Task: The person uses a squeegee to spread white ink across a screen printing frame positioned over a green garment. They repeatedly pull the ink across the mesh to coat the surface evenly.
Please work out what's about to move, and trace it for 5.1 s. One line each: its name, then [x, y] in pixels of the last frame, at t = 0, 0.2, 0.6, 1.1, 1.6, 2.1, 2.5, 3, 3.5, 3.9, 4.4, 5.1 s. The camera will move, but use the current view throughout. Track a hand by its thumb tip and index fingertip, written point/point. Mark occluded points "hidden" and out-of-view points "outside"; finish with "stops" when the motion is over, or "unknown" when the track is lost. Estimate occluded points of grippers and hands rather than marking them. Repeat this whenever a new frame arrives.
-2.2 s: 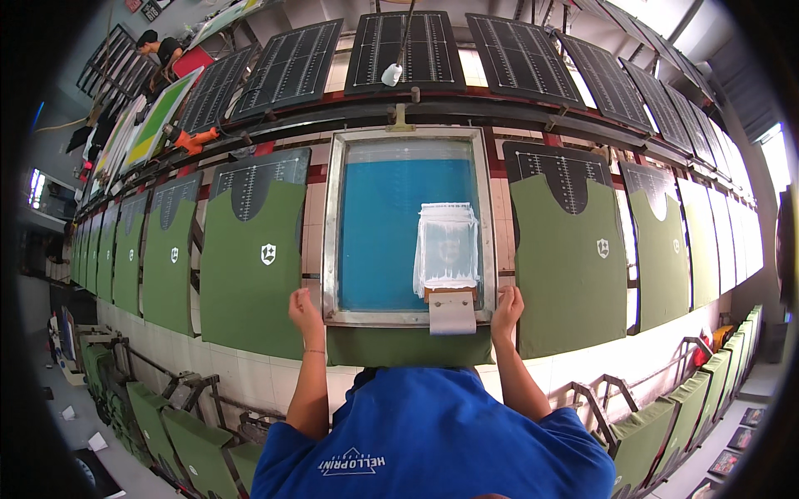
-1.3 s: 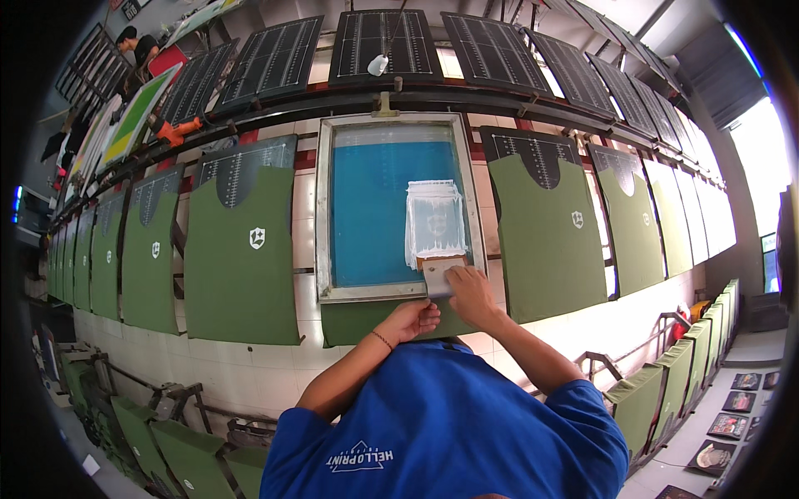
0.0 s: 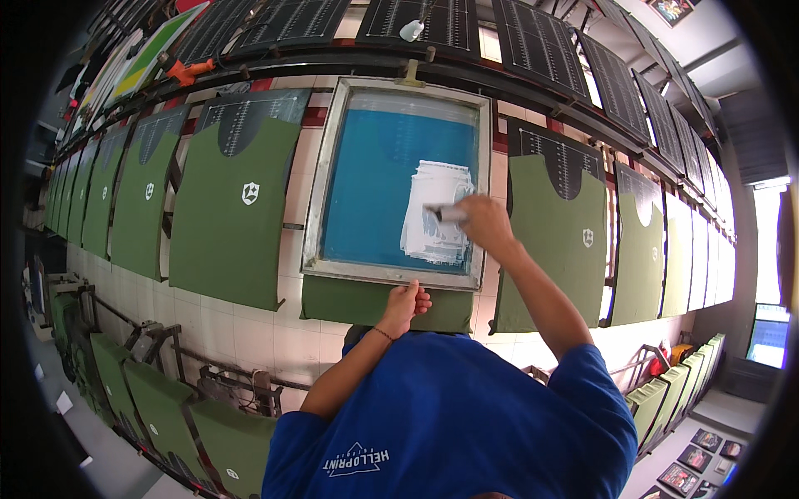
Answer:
squeegee with metal handle: [449, 215] [451, 173] [439, 250] [432, 268] [443, 190] [433, 261] [445, 187] [434, 263] stops
left hand: [415, 279]/[423, 291] [417, 279]/[424, 291] [417, 279]/[424, 292] [418, 288]/[427, 268] [434, 197]/[448, 185] [421, 277]/[433, 261] [437, 195]/[450, 183] [440, 298]/[447, 278] outside outside [307, 181]/[306, 173] [299, 214]/[306, 223]
right hand: [464, 221]/[458, 209] [464, 183]/[459, 171] [451, 263]/[446, 247] [443, 281]/[438, 264] [460, 195]/[453, 189] [444, 270]/[438, 258] [460, 194]/[454, 186] [438, 289]/[438, 266] [441, 296]/[455, 263] [453, 287]/[472, 254] [480, 262]/[480, 257] [486, 256]/[477, 258]

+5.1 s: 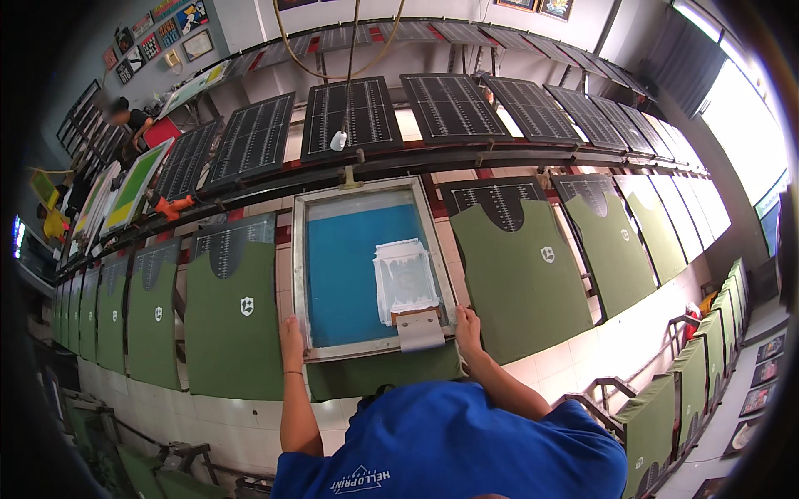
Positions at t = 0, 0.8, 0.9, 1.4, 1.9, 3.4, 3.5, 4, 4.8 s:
metal screen printing frame with blue mesh: [371, 267] [516, 250] stops
squeegee with metal handle: [418, 329] [567, 303] [568, 300] [564, 291] [563, 295] [562, 295] [562, 295] [562, 295] [552, 242]
left hand: [291, 317]/[300, 324] [463, 305]/[462, 303] [467, 302]/[465, 300] [460, 296]/[459, 299] [450, 303]/[451, 299] [461, 317]/[462, 317] [493, 327]/[495, 330] [555, 325]/[558, 331] [547, 311]/[553, 317]
right hand: [460, 308]/[454, 313] [591, 283]/[585, 290] [590, 280]/[584, 285] [585, 272]/[579, 278] [590, 273]/[581, 271] [581, 275]/[574, 275] [580, 278]/[574, 277] [579, 277]/[578, 269] [560, 249]/[557, 241]

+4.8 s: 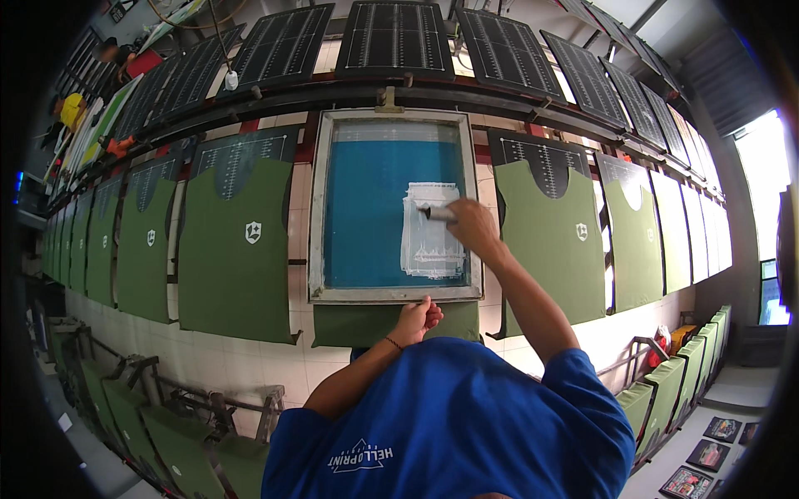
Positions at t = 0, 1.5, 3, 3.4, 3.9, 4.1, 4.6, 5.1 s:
metal screen printing frame with blue mesh: [396, 205] [399, 204] [396, 201] [389, 199] [475, 210] [538, 216] [562, 214] [561, 209]
squeegee with metal handle: [443, 213] [440, 263] [438, 281] [432, 278] [519, 293] [574, 291] [597, 278] [598, 273]
left hand: [428, 296]/[433, 306] [427, 278]/[438, 261] [305, 261]/[298, 256] [297, 256]/[300, 259] [369, 280]/[370, 286] [450, 276]/[446, 283] [490, 265]/[485, 272] [490, 261]/[483, 265]
right hand: [453, 224]/[451, 214] [453, 272]/[445, 261] [481, 263]/[481, 266] [479, 255]/[474, 262] [556, 270]/[546, 272] [596, 271]/[586, 274] [610, 259]/[601, 263] [613, 255]/[604, 253]

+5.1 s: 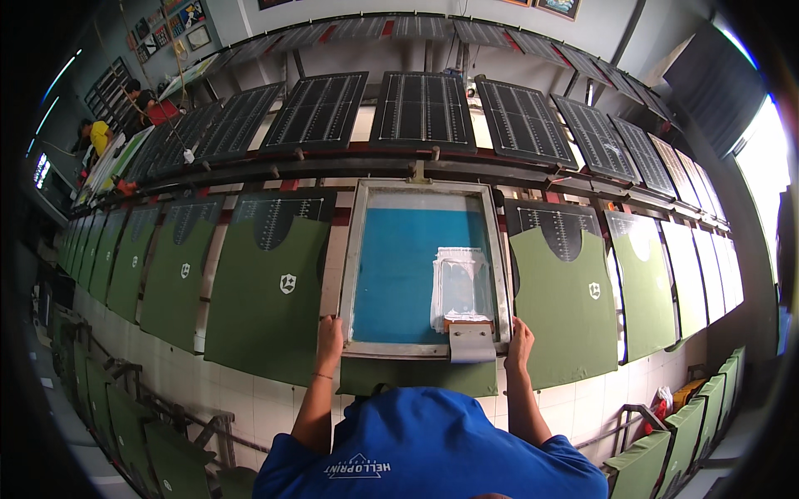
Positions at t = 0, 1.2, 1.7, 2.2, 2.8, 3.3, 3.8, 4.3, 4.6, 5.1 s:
squeegee with metal handle: [471, 341] [463, 344] [461, 343] [461, 343] [462, 310] [458, 278] [462, 324] [461, 314] [460, 329] [463, 289]
left hand: [337, 318]/[338, 322] [331, 319]/[336, 323] [347, 326]/[344, 323] [442, 374]/[446, 380] [447, 353]/[454, 362] [448, 355]/[454, 364] [452, 341]/[458, 331] [452, 323]/[459, 309] [450, 345]/[456, 331] [455, 296]/[461, 288]
right hand: [519, 319]/[509, 317] [517, 325]/[509, 329] [521, 319]/[514, 327] [482, 334]/[487, 325] [475, 317]/[471, 310] [470, 284]/[467, 278] [471, 337]/[465, 327] [470, 320]/[464, 315] [467, 342]/[462, 333] [474, 294]/[468, 291]

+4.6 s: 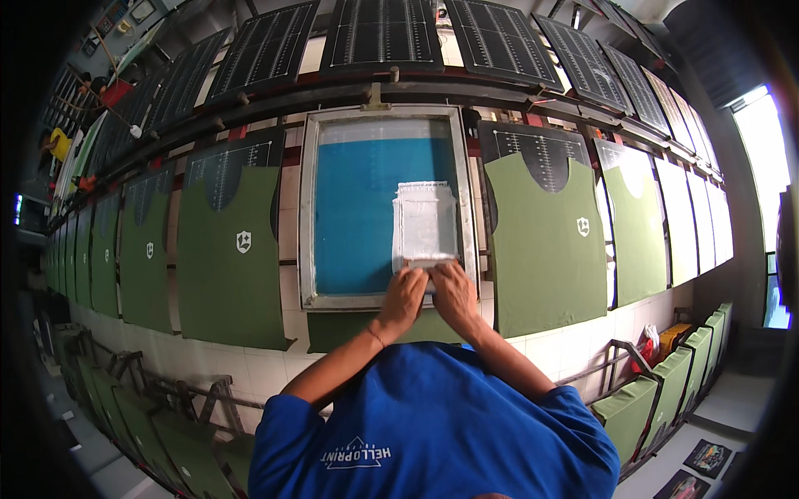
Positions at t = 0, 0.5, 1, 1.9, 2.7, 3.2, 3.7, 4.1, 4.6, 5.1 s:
metal screen printing frame with blue mesh: [386, 206] [386, 206] [386, 206] [395, 206] [557, 206] [560, 203] [552, 203] stops
squeegee with metal handle: [428, 273] [429, 227] [431, 281] [444, 283] [592, 269] [596, 267] [587, 268] stops
left hand: [420, 290]/[425, 274] [421, 234]/[427, 225] [407, 297]/[404, 275] [302, 261]/[304, 263] [482, 249]/[477, 261] [485, 253]/[480, 255] [461, 262]/[466, 258] [460, 258]/[462, 259] [509, 289]/[511, 291] [578, 295]/[575, 301]
right hand: [440, 284]/[433, 275] [445, 230]/[437, 226] [438, 307]/[434, 282] [485, 266]/[479, 261] [611, 255]/[603, 254] [619, 250]/[608, 245] [608, 254]/[601, 249] [607, 251]/[600, 249] [606, 249]/[595, 248] [605, 247]/[594, 247]

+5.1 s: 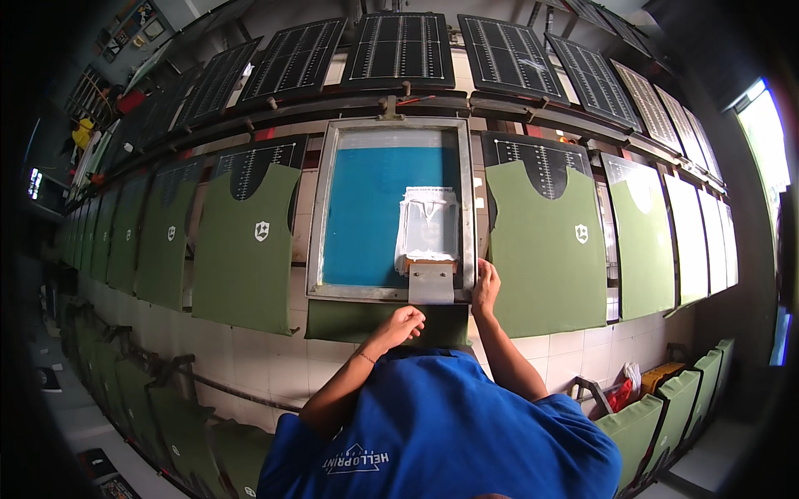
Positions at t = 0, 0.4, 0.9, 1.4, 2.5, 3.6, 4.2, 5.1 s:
metal screen printing frame with blue mesh: [393, 208] [393, 208] [393, 208] [394, 208] [393, 209] [393, 209] [397, 207] [560, 221]
squeegee with metal handle: [431, 281] [434, 281] [436, 226] [433, 239] [429, 284] [431, 286] [437, 283] [580, 293]
left hand: [422, 315]/[423, 321] [429, 312]/[433, 319] [430, 299]/[434, 309] [428, 299]/[434, 310] [418, 297]/[424, 282] [404, 294]/[398, 275] [316, 249]/[312, 263] [488, 269]/[479, 274]
right hand: [486, 262]/[476, 262] [438, 303]/[441, 278] [448, 234]/[446, 222] [443, 247]/[441, 239] [440, 294]/[434, 283] [440, 302]/[441, 279] [483, 262]/[479, 263] [620, 272]/[609, 276]

